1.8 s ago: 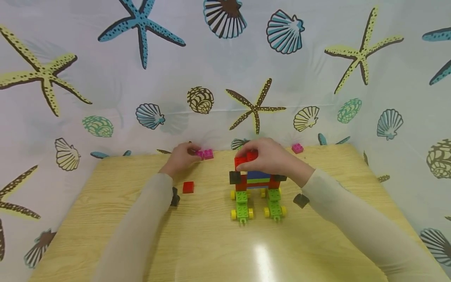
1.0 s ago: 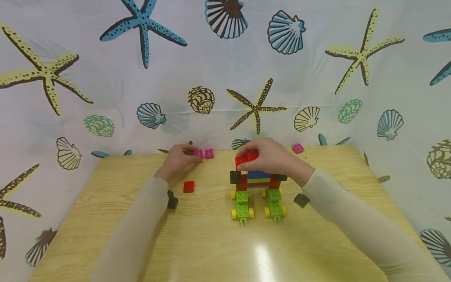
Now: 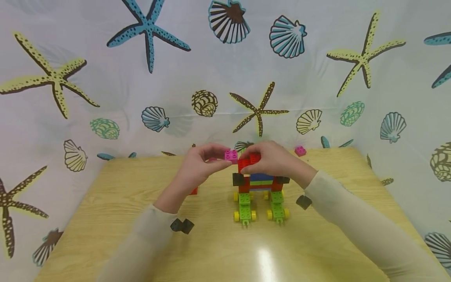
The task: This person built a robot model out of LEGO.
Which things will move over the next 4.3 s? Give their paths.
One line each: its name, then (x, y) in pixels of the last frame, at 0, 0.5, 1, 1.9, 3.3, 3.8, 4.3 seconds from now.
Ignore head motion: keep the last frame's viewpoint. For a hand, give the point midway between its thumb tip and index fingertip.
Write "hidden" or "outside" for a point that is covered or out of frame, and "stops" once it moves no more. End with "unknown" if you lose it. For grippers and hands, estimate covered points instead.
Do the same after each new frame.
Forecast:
pink square brick: (231, 156) (237, 159) (237, 159) stops
left hand: (218, 155) (224, 159) (225, 159) (225, 161) (200, 146) (201, 150) (204, 154)

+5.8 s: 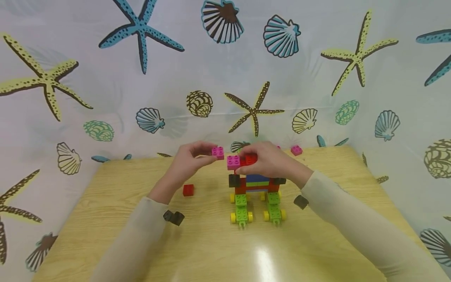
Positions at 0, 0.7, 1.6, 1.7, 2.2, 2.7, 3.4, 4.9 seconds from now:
pink square brick: (218, 153) (224, 153) (227, 156) (227, 156) (226, 157) (226, 158) (227, 157) (216, 156)
left hand: (207, 152) (212, 152) (215, 155) (215, 156) (214, 156) (215, 157) (219, 158) (254, 157)
right hand: (225, 164) (225, 165) (225, 165) (225, 165) (225, 165) (225, 164) (224, 163) (256, 160)

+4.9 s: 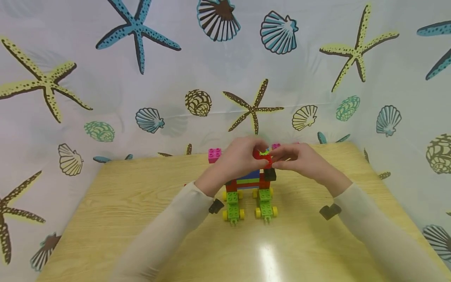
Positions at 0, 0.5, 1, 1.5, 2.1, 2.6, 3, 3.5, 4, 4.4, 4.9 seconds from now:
multicolored LEGO robot with yellow wheels: (248, 184) (241, 185) (226, 188) stops
pink square brick: (215, 155) (206, 157) (188, 161) stops
pink square brick: (276, 146) (276, 146) (276, 146) (276, 149) (281, 152) (279, 147) (268, 150) (254, 156) (248, 159) stops
left hand: (253, 155) (245, 158) (230, 160) (228, 161) stops
right hand: (255, 158) (263, 149) (260, 144) (258, 147) (262, 151) (258, 148) (248, 151) (236, 156) (230, 159) stops

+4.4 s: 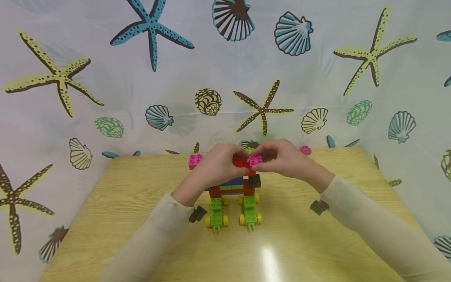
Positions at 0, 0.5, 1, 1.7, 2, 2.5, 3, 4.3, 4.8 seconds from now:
pink square brick: (305, 150) (305, 150) (305, 150) (305, 150) (305, 148) (305, 149) (303, 149) (265, 153) (260, 157)
right hand: (238, 161) (239, 160) (259, 143) (284, 144) (286, 148) (285, 151) (283, 151) (250, 153) (246, 156)

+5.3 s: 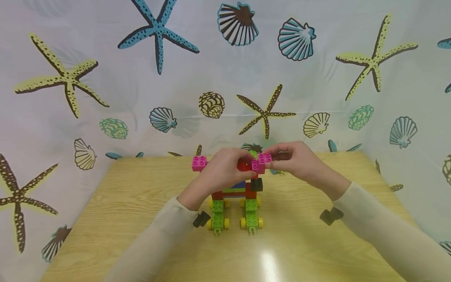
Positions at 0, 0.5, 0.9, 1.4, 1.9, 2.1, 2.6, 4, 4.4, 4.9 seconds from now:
multicolored LEGO robot with yellow wheels: (233, 193) (233, 193) (233, 192) (233, 192) (231, 192) (217, 196) (160, 202) (163, 197) (195, 195) (239, 192)
pink square brick: hidden hidden (207, 170) (209, 167) (206, 168) (190, 172) (128, 177) (130, 175) (166, 171) (215, 168)
pink square brick: (199, 163) (199, 163) (199, 163) (199, 164) (196, 163) (180, 168) (116, 174) (118, 172) (155, 168) (205, 164)
pink square brick: (256, 167) (256, 167) (255, 166) (255, 166) (254, 166) (240, 170) (178, 179) (180, 173) (215, 170) (263, 171)
pink square brick: (265, 159) (264, 159) (264, 160) (265, 161) (263, 161) (247, 164) (184, 172) (187, 165) (222, 164) hidden
red square brick: hidden hidden (197, 189) (197, 189) (197, 189) (197, 189) (197, 189) (214, 173) (233, 146) (242, 156)
left hand: (242, 166) (239, 159) (200, 154) (200, 164) (199, 168) (185, 170) (131, 174) (133, 171) (165, 170) (207, 167)
right hand: (249, 159) (247, 158) (242, 162) (242, 165) (240, 165) (232, 163) (203, 173) (205, 169) (222, 147) (231, 155)

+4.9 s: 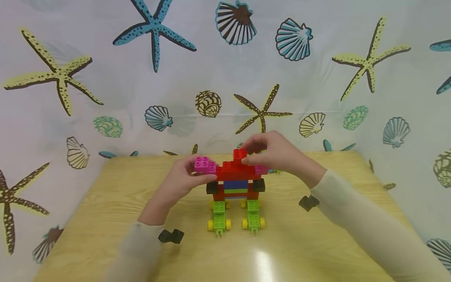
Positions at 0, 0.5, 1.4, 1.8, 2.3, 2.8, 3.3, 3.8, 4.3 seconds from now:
multicolored LEGO robot with yellow wheels: (236, 192) (243, 191) (242, 192) (243, 192) (236, 190) (219, 183) (206, 177) stops
pink square brick: (211, 168) (219, 166) (219, 167) (219, 167) (212, 165) (193, 159) (179, 155) stops
pink square brick: (202, 164) (210, 163) (210, 163) (210, 163) (203, 162) (184, 156) (170, 152) stops
pink square brick: (260, 170) (268, 172) (268, 172) (269, 172) (260, 165) (240, 158) (226, 152) stops
pink square brick: hidden hidden hidden hidden (268, 160) (247, 151) (233, 146) stops
red square brick: (240, 155) (244, 160) (243, 162) (243, 161) (236, 159) (217, 152) (202, 148) stops
left hand: (204, 167) (212, 166) (212, 166) (212, 166) (205, 165) (188, 159) (176, 155) stops
right hand: (229, 154) (233, 158) (231, 161) (231, 160) (239, 141) (239, 143) (233, 145) (233, 151) (236, 155)

